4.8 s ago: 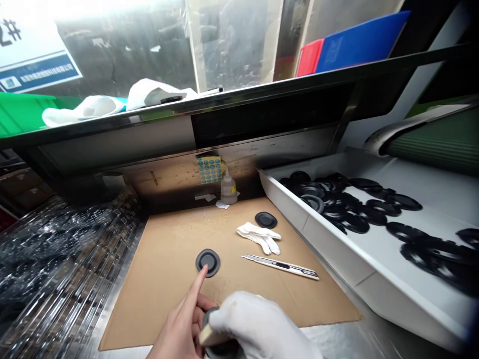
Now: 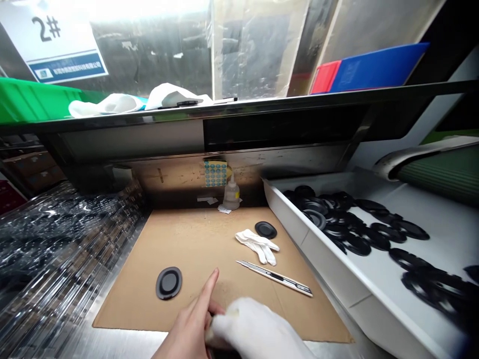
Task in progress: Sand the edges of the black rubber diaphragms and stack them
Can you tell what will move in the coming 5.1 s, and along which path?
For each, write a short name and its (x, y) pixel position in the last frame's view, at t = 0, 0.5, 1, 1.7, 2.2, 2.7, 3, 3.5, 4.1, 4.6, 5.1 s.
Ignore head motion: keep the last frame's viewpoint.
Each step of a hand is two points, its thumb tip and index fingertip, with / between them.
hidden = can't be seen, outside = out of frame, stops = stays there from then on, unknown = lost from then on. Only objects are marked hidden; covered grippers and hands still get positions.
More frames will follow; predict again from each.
black rubber diaphragm: hidden (228, 344) (217, 325) (217, 325) (217, 326) (225, 336) (226, 338) (222, 322) (219, 318) (220, 322) (222, 326)
beige sanding sponge: (215, 334) (251, 332) (230, 322) (225, 306) (246, 314) (272, 323) (242, 335) (261, 316) (273, 303) (281, 295) (220, 307)
left hand: outside/(215, 272) (216, 355)/(218, 274) (214, 352)/(212, 276) (218, 346)/(213, 278) (211, 351)/(216, 280) outside/(222, 278) outside/(219, 282) (216, 346)/(220, 278) (223, 356)/(223, 276) (220, 355)/(223, 272) outside/(209, 267)
right hand: (231, 329)/(237, 350) (251, 330)/(252, 344) (231, 340)/(223, 333) (236, 304)/(227, 310) unknown

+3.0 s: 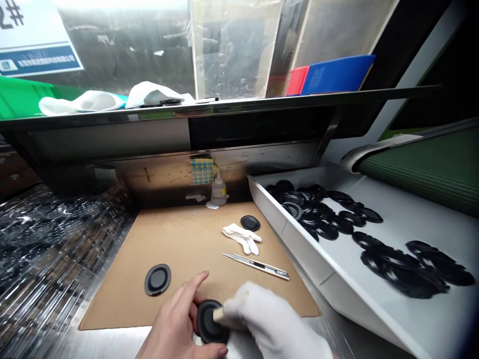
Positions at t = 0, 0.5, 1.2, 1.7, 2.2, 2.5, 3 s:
black rubber diaphragm: (213, 322) (208, 309) (206, 306) (207, 308) (208, 312) (214, 325) (209, 315)
beige sanding sponge: (225, 317) (243, 298) (253, 287) (260, 278) (205, 294) (203, 312) (210, 289)
left hand: (211, 345)/(206, 273) (203, 330)/(207, 269) (209, 339)/(208, 267) (206, 338)/(208, 263) (216, 341)/(197, 260) (218, 347)/(199, 260) (218, 349)/(198, 261)
right hand: (226, 320)/(219, 321) (254, 310)/(239, 277) (214, 302)/(209, 285) (250, 277)/(256, 270) (214, 283)/(214, 292) (208, 286)/(209, 294) (210, 284)/(207, 291)

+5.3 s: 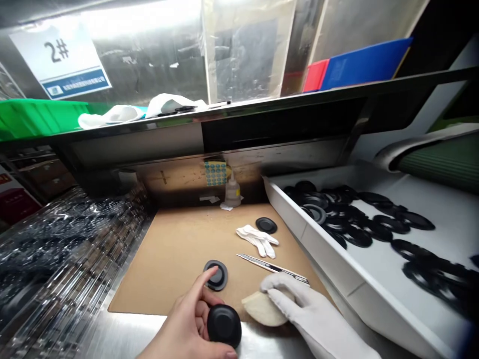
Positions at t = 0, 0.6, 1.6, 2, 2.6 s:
black rubber diaphragm: (224, 326) (228, 340) (220, 330) (226, 331) (226, 341)
beige sanding sponge: hidden (226, 320) (234, 319) (237, 319) (215, 313)
left hand: outside/(211, 270) outside/(215, 272) outside/(217, 272) (225, 351)/(216, 273) outside/(215, 273)

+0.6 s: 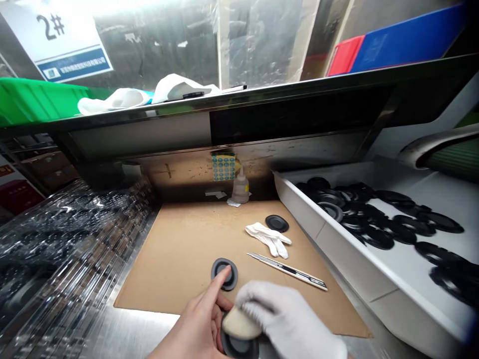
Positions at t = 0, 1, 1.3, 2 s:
black rubber diaphragm: (239, 341) (230, 329) (237, 331) (238, 343)
beige sanding sponge: (241, 323) (250, 323) (253, 323) (230, 316)
left hand: outside/(224, 270) outside/(226, 270) (237, 353)/(226, 271) outside/(224, 271)

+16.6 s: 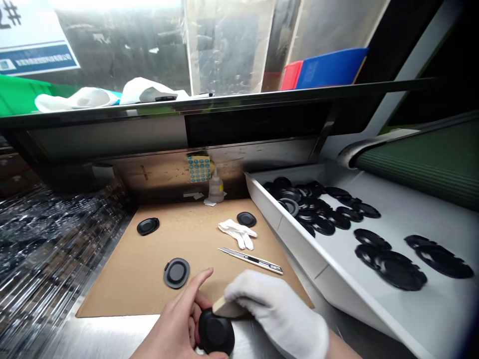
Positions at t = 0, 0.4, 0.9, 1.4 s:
black rubber diaphragm: (177, 272) (177, 272) (173, 289) (209, 326)
black rubber diaphragm: (216, 332) (219, 325) (212, 271) (212, 271)
beige sanding sponge: (227, 306) (220, 295) (234, 300) (248, 306)
left hand: outside/(212, 272) (227, 352)/(211, 267) (172, 312)/(169, 251) outside/(206, 279)
right hand: (239, 295)/(232, 310) (252, 297)/(250, 290) unknown

